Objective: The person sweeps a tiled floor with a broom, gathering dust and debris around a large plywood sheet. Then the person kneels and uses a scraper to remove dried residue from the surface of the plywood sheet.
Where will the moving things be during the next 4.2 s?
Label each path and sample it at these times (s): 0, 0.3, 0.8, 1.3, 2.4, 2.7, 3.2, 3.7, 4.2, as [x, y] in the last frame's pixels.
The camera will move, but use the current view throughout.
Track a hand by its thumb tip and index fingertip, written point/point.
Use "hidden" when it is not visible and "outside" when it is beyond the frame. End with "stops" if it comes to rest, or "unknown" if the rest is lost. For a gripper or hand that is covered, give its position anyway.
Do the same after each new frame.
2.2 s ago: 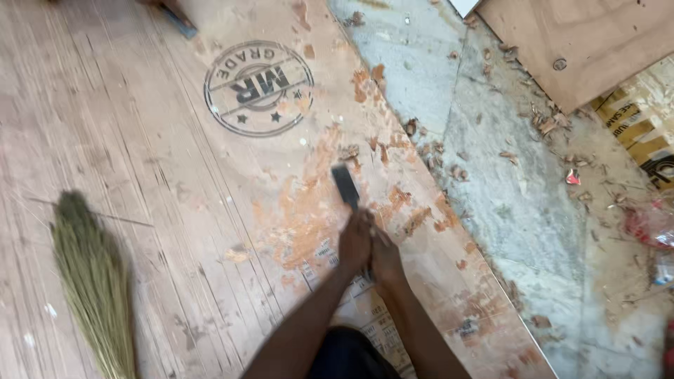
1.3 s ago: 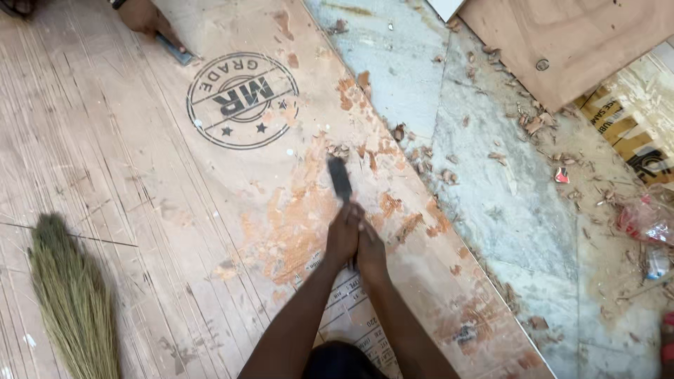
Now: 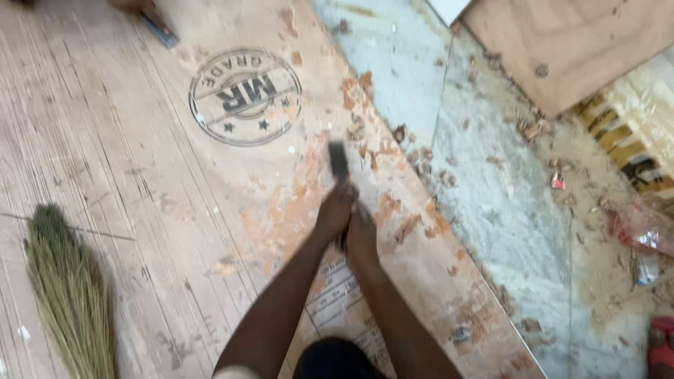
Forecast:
dark flat metal scraper chisel: [342, 186] [326, 187] [319, 198] [314, 184] [311, 191] [307, 175] [313, 190] [309, 187] [309, 177]
left hand: [346, 190]/[351, 189] [333, 199]/[340, 200] [326, 206]/[334, 206] [321, 197]/[328, 200] [315, 183]/[321, 178] [314, 178]/[321, 179] [304, 221]/[293, 194] [310, 240]/[294, 204] [309, 236]/[290, 201]
right hand: [355, 203]/[345, 197] [342, 218]/[336, 208] [336, 223]/[328, 211] [334, 215]/[325, 214] [325, 195]/[317, 188] [324, 192]/[315, 185] [318, 229]/[319, 200] [312, 213]/[314, 188] [312, 210]/[313, 187]

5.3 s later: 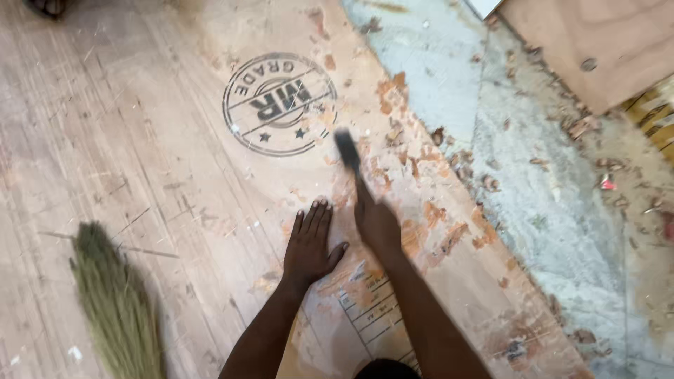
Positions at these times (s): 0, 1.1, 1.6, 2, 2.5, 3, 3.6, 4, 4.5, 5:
dark flat metal scraper chisel: [357, 175] [360, 168] [366, 192] [362, 166] [384, 191] [386, 187] [383, 181] [372, 158] [370, 156] [411, 209]
right hand: [356, 200]/[360, 173] [361, 206]/[363, 183] [365, 211]/[369, 184] [362, 206]/[367, 182] [380, 207]/[387, 182] [387, 204]/[391, 181] [386, 204]/[391, 180] [373, 189]/[376, 166] [372, 179]/[373, 158] [411, 241]/[415, 215]

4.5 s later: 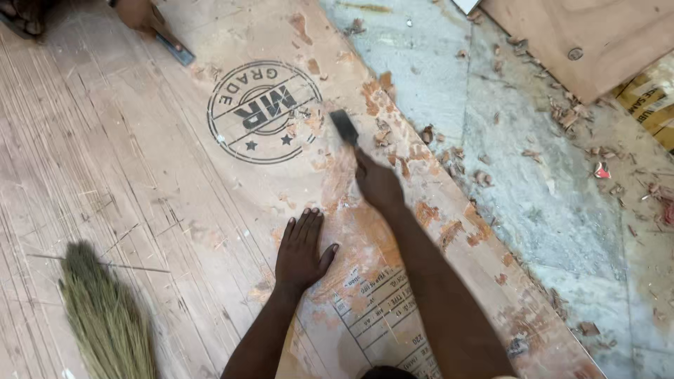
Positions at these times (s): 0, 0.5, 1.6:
dark flat metal scraper chisel: [355, 147] [398, 202] [428, 187]
right hand: [358, 172]/[359, 149] [400, 234]/[403, 208] [431, 213]/[432, 187]

